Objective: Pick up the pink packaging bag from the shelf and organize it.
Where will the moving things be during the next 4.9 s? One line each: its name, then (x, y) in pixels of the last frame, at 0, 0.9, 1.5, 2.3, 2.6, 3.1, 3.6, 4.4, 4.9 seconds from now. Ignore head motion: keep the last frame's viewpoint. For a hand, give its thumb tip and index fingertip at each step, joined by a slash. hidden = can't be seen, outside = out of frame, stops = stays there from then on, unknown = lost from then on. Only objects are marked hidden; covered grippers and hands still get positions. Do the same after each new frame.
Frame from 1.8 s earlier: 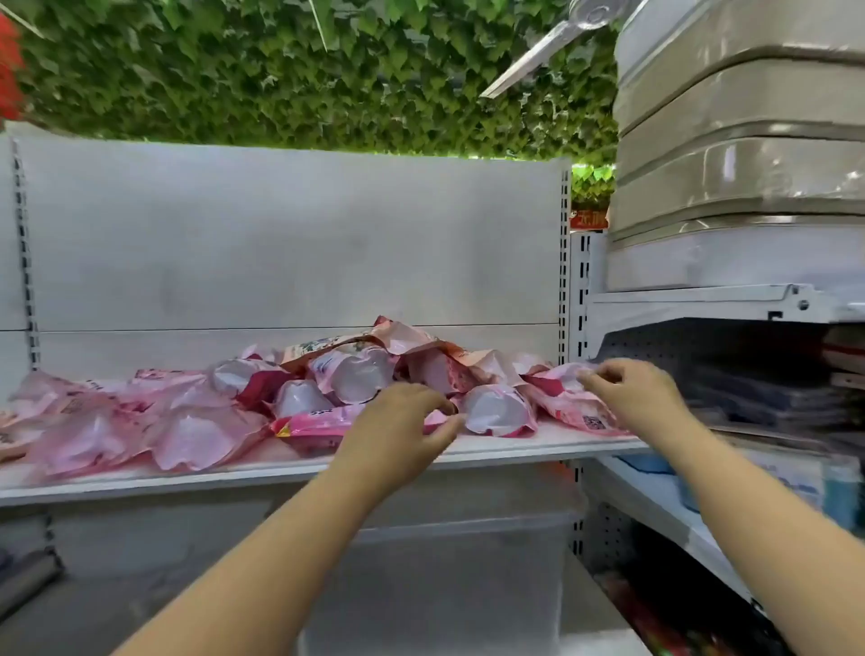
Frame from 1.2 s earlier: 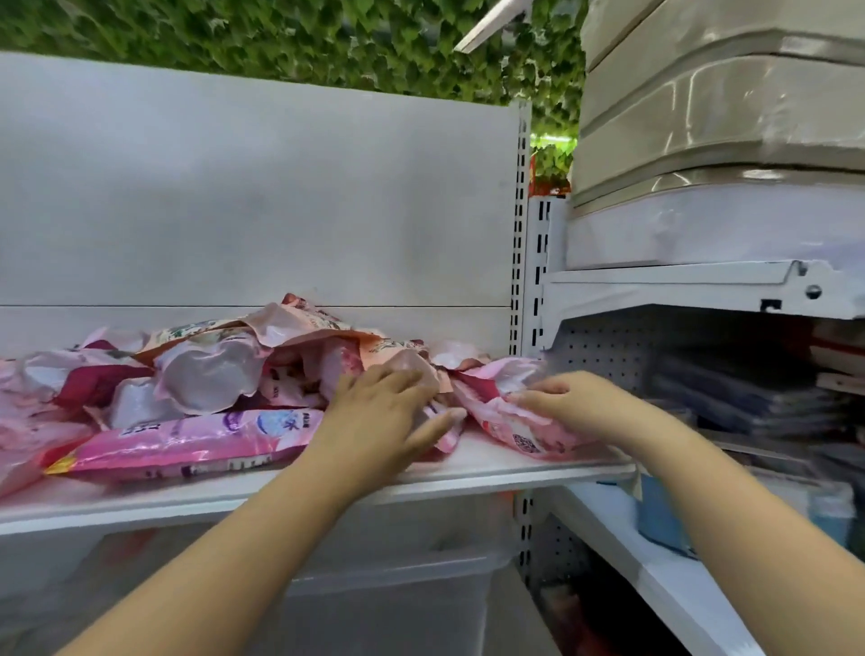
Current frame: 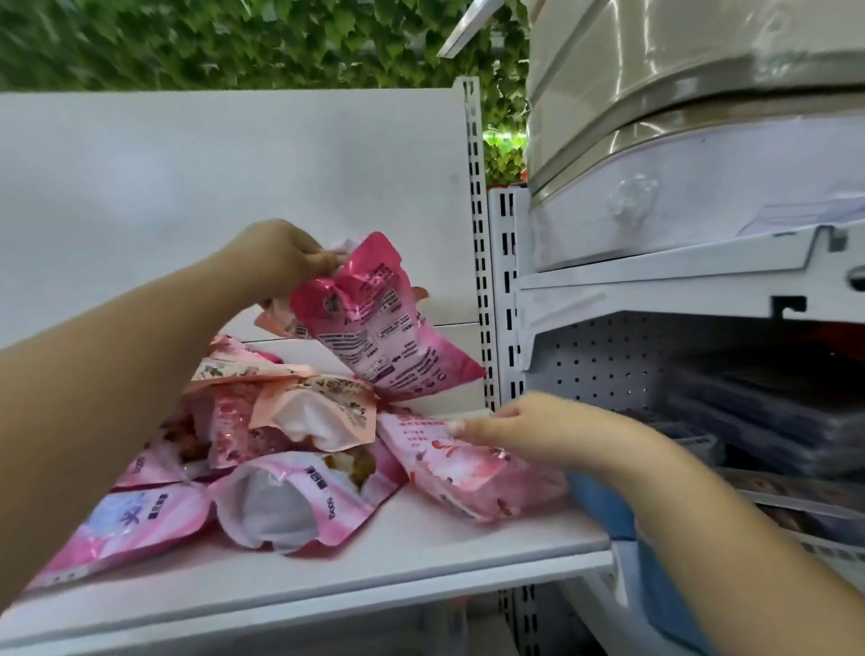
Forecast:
light pink floral detergent pouch: (466, 467) (412, 456) (412, 456) (472, 450) (460, 361) (470, 383) (479, 364) (447, 333) (438, 332)
bright pink baby-print detergent pouch: (378, 325) (186, 336) (243, 375) (214, 390) stops
left hand: (344, 259)/(324, 283) (208, 279)/(224, 289) (221, 371)/(184, 380) (371, 390)/(339, 409) (431, 274)/(429, 340) (462, 296)/(471, 318) (457, 315)/(434, 290) (394, 465)/(394, 386) (385, 476)/(370, 401)
right hand: (433, 420)/(457, 451) (231, 300)/(210, 345) (405, 383)/(446, 392) (458, 395)/(477, 397) (471, 313)/(485, 299) (489, 281)/(491, 284) (487, 374)/(497, 348) (448, 346)/(454, 335) (434, 363)/(456, 351)

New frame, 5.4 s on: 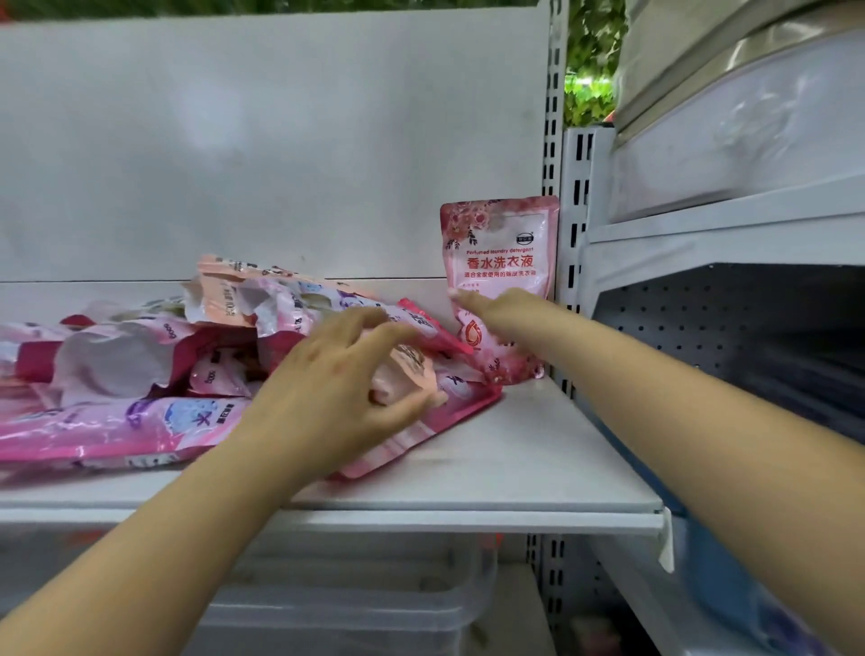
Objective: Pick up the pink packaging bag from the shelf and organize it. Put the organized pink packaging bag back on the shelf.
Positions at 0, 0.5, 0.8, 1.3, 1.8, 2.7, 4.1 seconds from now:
light pink floral detergent pouch: (501, 277) (449, 277) stops
bright pink baby-print detergent pouch: (345, 311) (344, 306) (318, 301) (323, 209) (386, 179) (536, 295) (516, 208)
peach floral detergent pouch: (406, 375) (406, 375) (406, 375) (406, 375) (406, 375) (414, 376) (412, 419)
left hand: (441, 389)/(418, 340) (381, 361)/(337, 371) (381, 390)/(336, 382) (281, 285)/(279, 188) (387, 139)/(384, 190) (423, 385)/(424, 334) (436, 518)/(437, 415)
right hand: (451, 292)/(481, 313) (419, 280)/(429, 288) (379, 256)/(403, 253) (396, 121)/(404, 116) (402, 71)/(435, 127) (538, 299)/(546, 285) (415, 358)/(404, 377)

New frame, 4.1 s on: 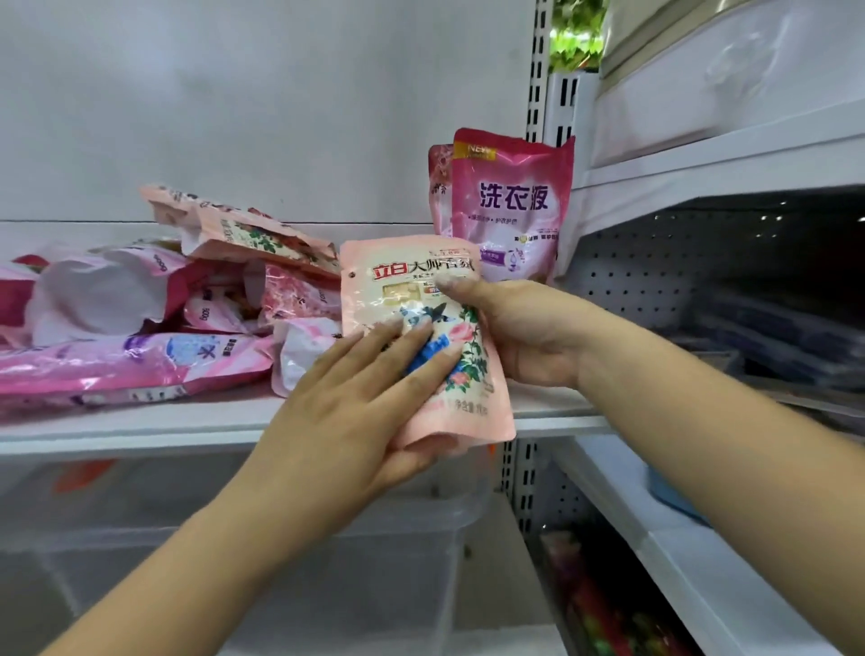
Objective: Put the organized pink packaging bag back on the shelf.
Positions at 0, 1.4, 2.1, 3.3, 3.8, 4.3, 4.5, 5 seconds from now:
peach floral detergent pouch: (426, 341) (514, 257) (524, 248) (481, 242) stops
bright pink baby-print detergent pouch: (308, 352) (383, 366) (365, 408) outside (693, 250) (560, 232) (538, 231) (537, 229)
peach floral detergent pouch: hidden hidden (384, 290) (384, 290) (384, 290) (391, 296) (368, 295) (348, 296)
light pink floral detergent pouch: (297, 295) (297, 295) (297, 295) (297, 295) (297, 295) (421, 365) (390, 368) (364, 375)
left hand: (464, 416)/(451, 335) (390, 386)/(359, 354) (366, 445)/(329, 373) unknown
right hand: (425, 286)/(411, 306) (505, 288)/(518, 266) (495, 300)/(513, 279) (442, 607)/(427, 549) (655, 301)/(696, 262) (563, 250)/(567, 233) (542, 244)/(545, 233) (544, 277)/(600, 237)

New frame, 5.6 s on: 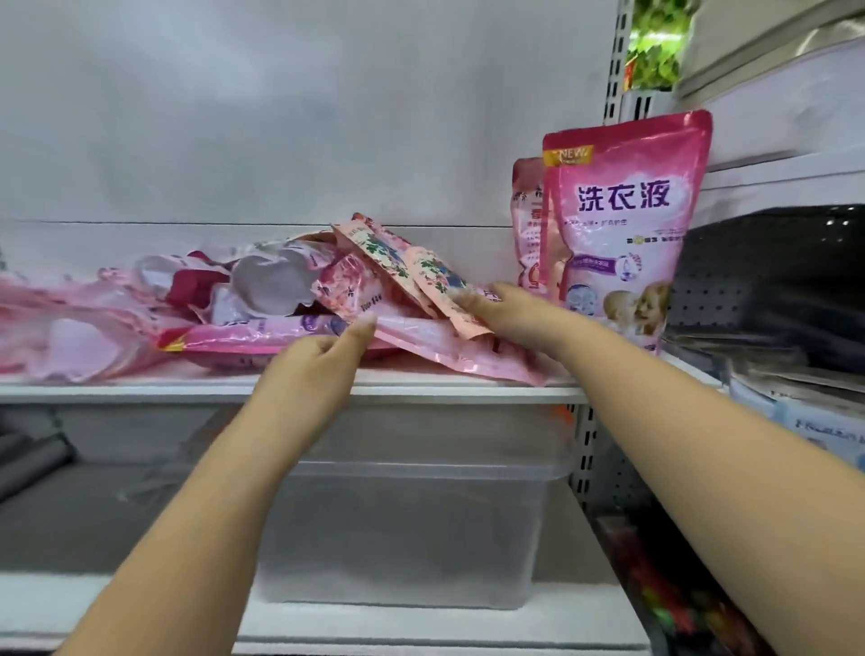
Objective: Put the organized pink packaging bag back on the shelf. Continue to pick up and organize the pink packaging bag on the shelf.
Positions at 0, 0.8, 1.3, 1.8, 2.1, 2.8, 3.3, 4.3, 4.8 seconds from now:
peach floral detergent pouch: (443, 288) (439, 252) (288, 117) (263, 188) (303, 205) (286, 207) stops
light pink floral detergent pouch: (426, 331) (418, 360) (279, 219) (233, 251) (229, 259) hidden hidden hidden hidden
peach floral detergent pouch: (383, 260) hidden hidden hidden (219, 187) (143, 218) stops
bright pink baby-print detergent pouch: hidden hidden (418, 290) (418, 290) (418, 290) (445, 303) (381, 238) (302, 137) (474, 72)
left hand: (374, 305)/(367, 350) (428, 270)/(388, 218) (266, 134)/(225, 99) (281, 191)/(292, 167) (304, 224)/(297, 249) (327, 228)/(338, 223) (341, 166)/(343, 217) (294, 59)/(277, 32) (390, 182)/(358, 194)
right hand: (445, 286)/(471, 297) (449, 244)/(448, 260) (351, 100)/(338, 166) (248, 160)/(245, 193) (388, 210)/(405, 239) (394, 293)/(427, 307) (364, 179)/(424, 213) (415, 204)/(388, 266) (474, 44)/(539, 19)

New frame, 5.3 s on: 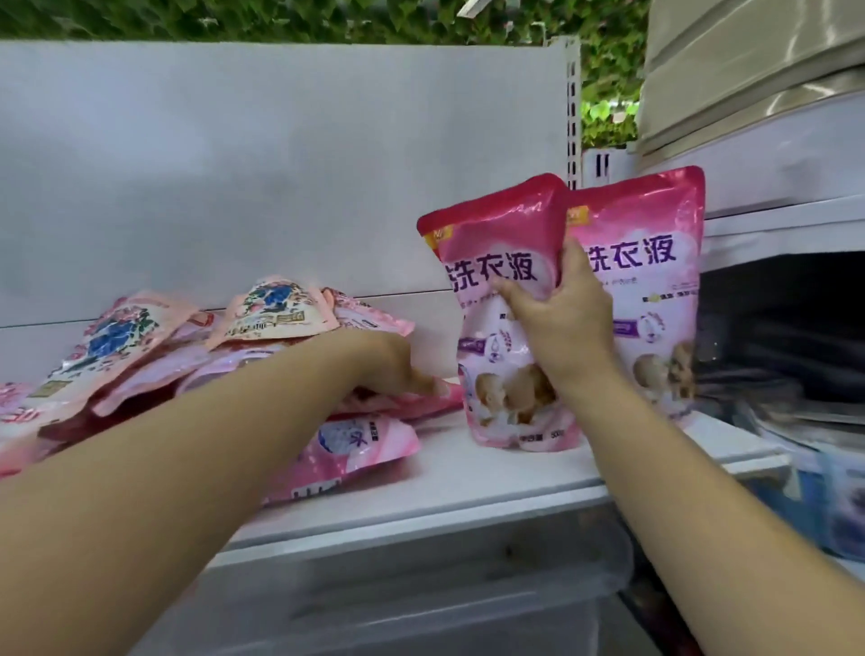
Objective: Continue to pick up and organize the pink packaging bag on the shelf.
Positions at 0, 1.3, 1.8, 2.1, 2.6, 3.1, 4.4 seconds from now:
bright pink baby-print detergent pouch: (507, 314) (467, 278) (442, 308) (452, 315) (431, 315) (387, 287) (387, 287)
bright pink baby-print detergent pouch: (412, 399) (312, 155) (309, 294) (316, 308) (316, 309) (276, 317) (422, 182)
left hand: (447, 385)/(393, 390) (265, 103)/(284, 137) (300, 263)/(280, 283) (304, 274)/(291, 283) (307, 281)/(291, 284) (268, 222)/(255, 234) (422, 184)/(426, 188)
right hand: (489, 266)/(536, 218) (484, 216)/(503, 222) (448, 260)/(457, 267) (423, 320)/(486, 308) (431, 308)/(454, 306) (389, 291)/(405, 280) (425, 159)/(434, 186)

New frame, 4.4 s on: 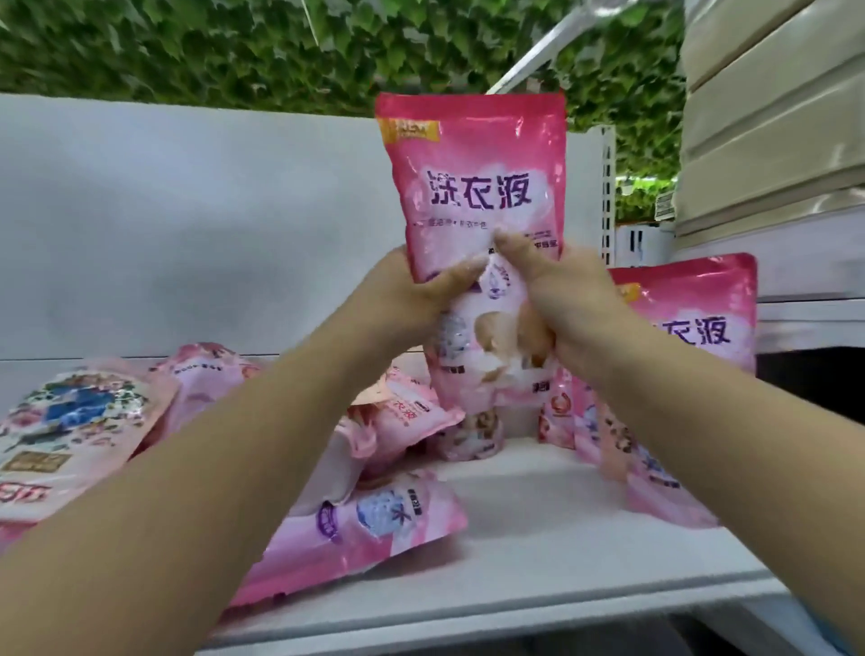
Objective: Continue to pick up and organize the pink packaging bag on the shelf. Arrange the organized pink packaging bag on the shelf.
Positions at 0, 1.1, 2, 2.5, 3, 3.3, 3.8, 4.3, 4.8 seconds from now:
peach floral detergent pouch: (374, 390) (368, 416) (398, 539) (456, 424) (558, 413) (542, 408) (542, 415) stops
bright pink baby-print detergent pouch: (482, 250) (477, 345) stops
bright pink baby-print detergent pouch: (345, 538) (345, 538) (345, 538) (345, 538) (345, 538) (343, 555) (334, 556) (244, 618) hidden
left hand: (489, 254)/(489, 258) (409, 448)/(379, 465) (351, 599)/(275, 401) (390, 372)/(391, 403) (439, 511)/(415, 508) (380, 586)/(340, 494) (351, 627)/(312, 563) outside outside
right hand: (489, 230)/(496, 256) (455, 366)/(458, 365) (434, 463)/(435, 440) (536, 465)/(508, 453) (553, 415)/(554, 416) (527, 438)/(520, 421) (386, 472)/(426, 429) (280, 649)/(397, 605) unknown

